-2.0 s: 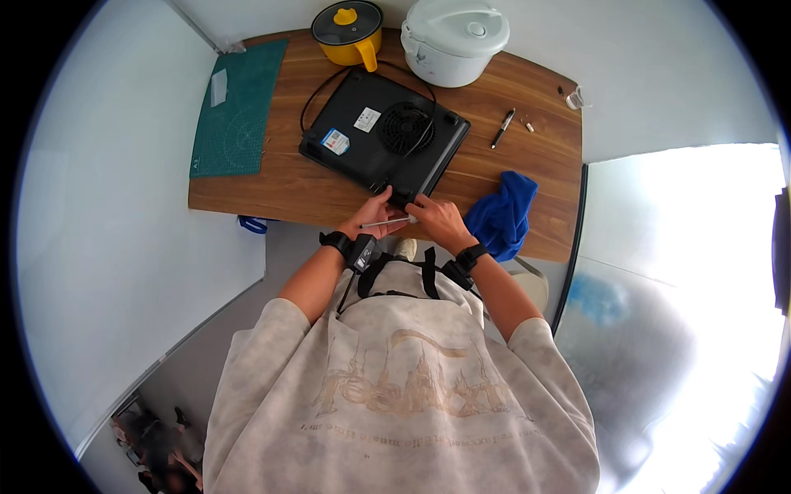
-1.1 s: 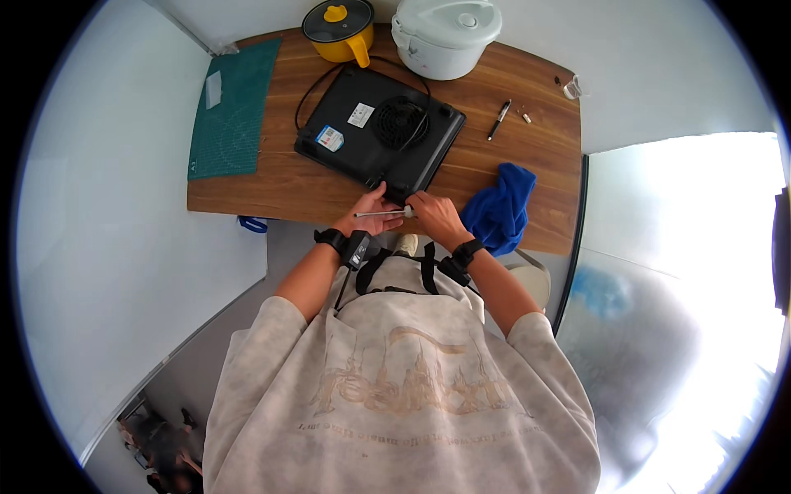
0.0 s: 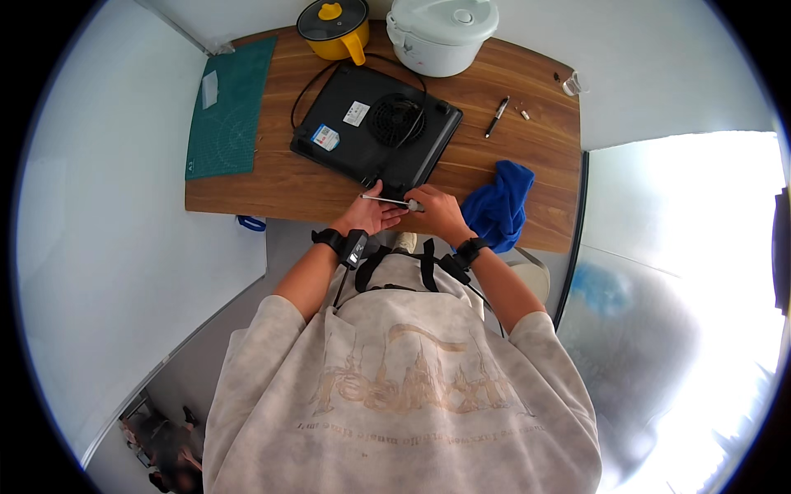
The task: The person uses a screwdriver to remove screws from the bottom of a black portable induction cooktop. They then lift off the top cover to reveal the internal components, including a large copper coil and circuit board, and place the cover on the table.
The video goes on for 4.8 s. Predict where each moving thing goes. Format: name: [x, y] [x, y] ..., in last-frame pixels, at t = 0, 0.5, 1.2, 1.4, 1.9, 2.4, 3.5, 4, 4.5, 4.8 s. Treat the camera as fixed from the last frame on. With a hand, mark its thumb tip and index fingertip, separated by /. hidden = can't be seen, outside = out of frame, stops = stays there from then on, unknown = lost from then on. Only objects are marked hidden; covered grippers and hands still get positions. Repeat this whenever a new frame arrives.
black induction cooktop: [376, 128] [376, 130] [376, 128] [374, 127] [374, 127] [374, 127] [383, 131] [395, 137] stops
gray-handled screwdriver: [407, 204] [402, 214] [405, 201] [412, 198] [391, 190] [297, 158] [459, 156] [463, 165] stops
left hand: [379, 180]/[402, 194] [379, 179]/[398, 192] [379, 180]/[400, 193] [388, 189]/[402, 199] [356, 189]/[363, 197] [277, 191]/[288, 195] [329, 118]/[328, 110] [343, 119]/[334, 111] stops
right hand: [412, 211]/[411, 200] [412, 214]/[409, 208] [407, 211]/[411, 198] [415, 208]/[419, 197] [396, 202]/[396, 192] [296, 167]/[302, 166] [443, 155]/[453, 160] [444, 162]/[456, 163] [445, 167]/[450, 168] [450, 168]/[454, 165]

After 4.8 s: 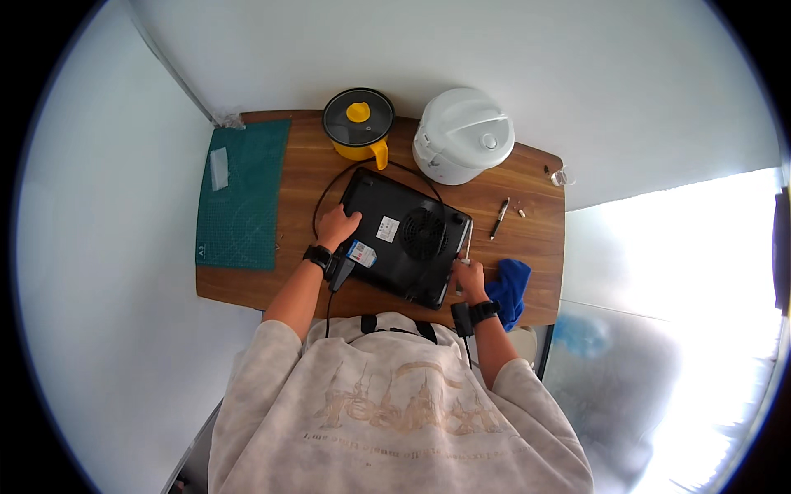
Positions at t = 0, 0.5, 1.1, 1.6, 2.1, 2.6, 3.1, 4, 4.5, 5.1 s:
black induction cooktop: [403, 235] [403, 247] [405, 252] [404, 253] [405, 253] [400, 256] [393, 251] [397, 242] [394, 239] [392, 238]
gray-handled screwdriver: [467, 257] [474, 255] [470, 247] [470, 249] [470, 252] [465, 237] [424, 206] [446, 267] [447, 261] [374, 311]
left hand: [359, 214]/[340, 206] [352, 242]/[340, 234] [357, 233]/[341, 220] [361, 233]/[343, 220] [352, 233]/[341, 222] [359, 260]/[340, 250] [367, 290]/[360, 302] [334, 289]/[331, 277] [342, 290]/[337, 288] [339, 289]/[339, 282]
right hand: [454, 263]/[455, 258] [463, 264]/[463, 255] [464, 256]/[464, 245] [462, 259]/[464, 248] [461, 261]/[463, 248] [458, 245]/[463, 230] [432, 216]/[421, 193] [441, 279]/[446, 250] [443, 269]/[445, 246] [383, 326]/[383, 308]

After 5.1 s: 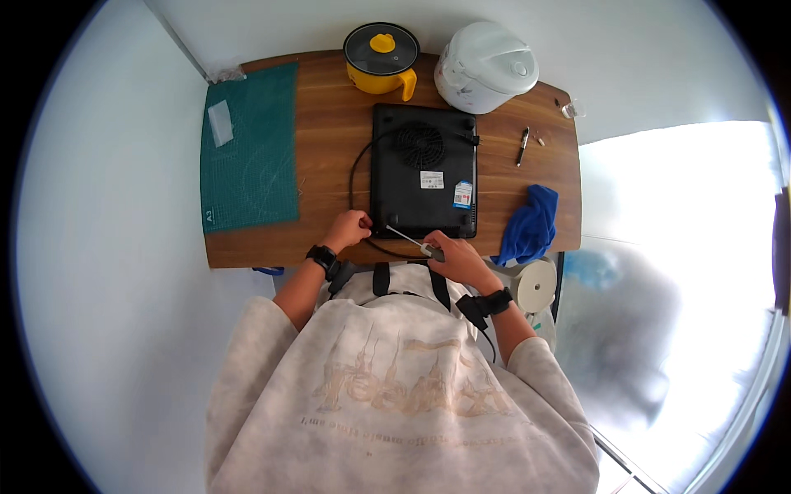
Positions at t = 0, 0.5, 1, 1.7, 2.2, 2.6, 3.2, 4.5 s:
black induction cooktop: [424, 170] [419, 170] [424, 171] [431, 177] [435, 179] [434, 177] [432, 178] [438, 206]
gray-handled screwdriver: [420, 245] [415, 244] [433, 258] [468, 272] [452, 272] [438, 276] [432, 270] [460, 284]
left hand: [369, 232]/[368, 225] [363, 220]/[362, 218] [371, 222]/[370, 223] [395, 246]/[387, 240] [398, 244]/[394, 241] [396, 243]/[393, 241] [397, 243]/[389, 242] [414, 251]/[403, 251]
right hand: [432, 260]/[429, 240] [430, 248]/[425, 234] [446, 253]/[444, 250] [480, 275]/[476, 269] [462, 278]/[459, 271] [446, 283]/[446, 279] [436, 277]/[437, 273] [470, 285]/[477, 288]

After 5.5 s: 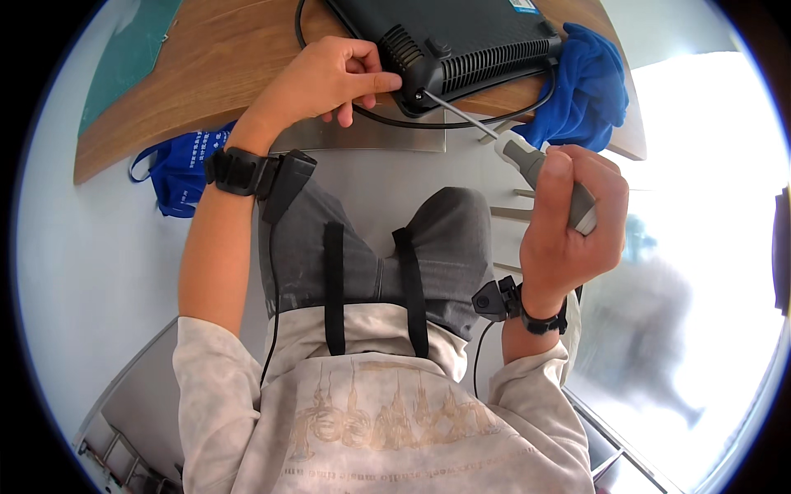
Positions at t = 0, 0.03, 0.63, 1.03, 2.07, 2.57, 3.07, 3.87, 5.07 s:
black induction cooktop: [451, 35] [451, 35] [445, 34] [443, 31] [436, 25] [430, 22] [425, 21] [418, 19] [428, 19]
gray-handled screwdriver: [509, 144] [509, 145] [484, 132] [482, 114] [510, 77] [512, 55] [479, 19] [441, 48] [472, 62]
right hand: [548, 151]/[562, 165] [548, 150]/[562, 165] [491, 120]/[532, 129] [495, 107]/[543, 83] [545, 41]/[568, 62] [541, 8]/[566, 35] outside [452, 17]/outside [495, 40]/outside

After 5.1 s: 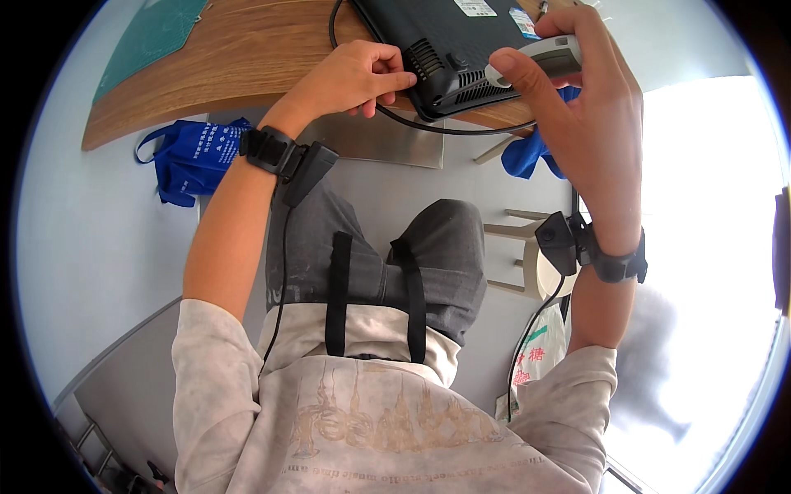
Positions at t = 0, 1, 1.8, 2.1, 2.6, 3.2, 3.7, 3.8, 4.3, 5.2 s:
black induction cooktop: [455, 37] [456, 38] [455, 38] [454, 37] [454, 38] [453, 34] [456, 32] [454, 32] [456, 28] [455, 21]
gray-handled screwdriver: [501, 73] [518, 150] [504, 148] [478, 165] [437, 204] [447, 199] [444, 193] [443, 192] [450, 192] [477, 206]
left hand: [412, 78]/[393, 87] [414, 81]/[395, 88] [414, 88]/[396, 89] [412, 90]/[395, 89] [410, 96]/[393, 91] [410, 97]/[394, 90] [413, 96]/[392, 89] [412, 95]/[391, 89] [411, 77]/[408, 85] [422, 86]/[420, 91]
right hand: [520, 58]/[551, 28] [534, 155]/[563, 161] [518, 141]/[542, 150] [485, 191]/[514, 193] [428, 234]/[452, 213] [437, 223]/[443, 197] [431, 210]/[446, 181] [430, 213]/[443, 185] [439, 217]/[444, 188] [462, 231]/[471, 205]

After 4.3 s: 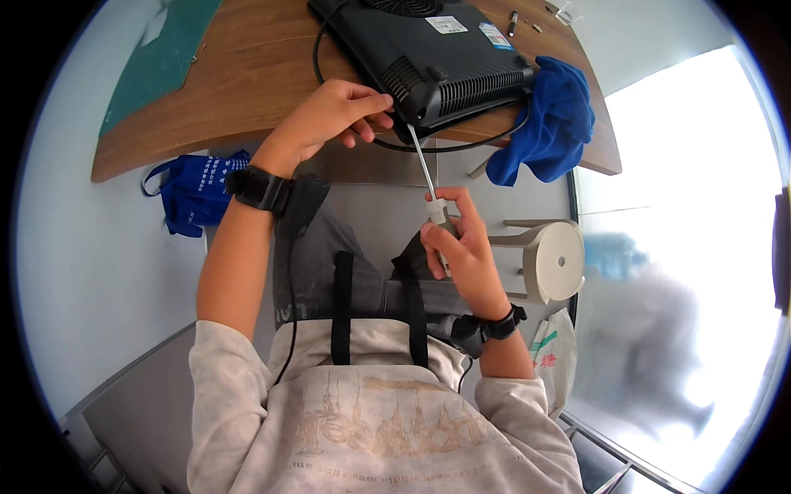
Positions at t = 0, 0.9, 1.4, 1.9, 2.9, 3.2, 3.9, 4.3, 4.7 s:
gray-handled screwdriver: [435, 205] [463, 216] [467, 205] [466, 203] [482, 178] [485, 174] [476, 193] [453, 208] [441, 203]
left hand: [391, 103]/[391, 110] [402, 110]/[401, 115] stops
right hand: [427, 229]/[430, 202] [451, 241]/[458, 216] [457, 226]/[465, 201] [467, 223]/[474, 199] [497, 206]/[506, 194] [502, 197]/[511, 187] [477, 220]/[484, 195] [450, 228]/[454, 210] [440, 222]/[438, 205]

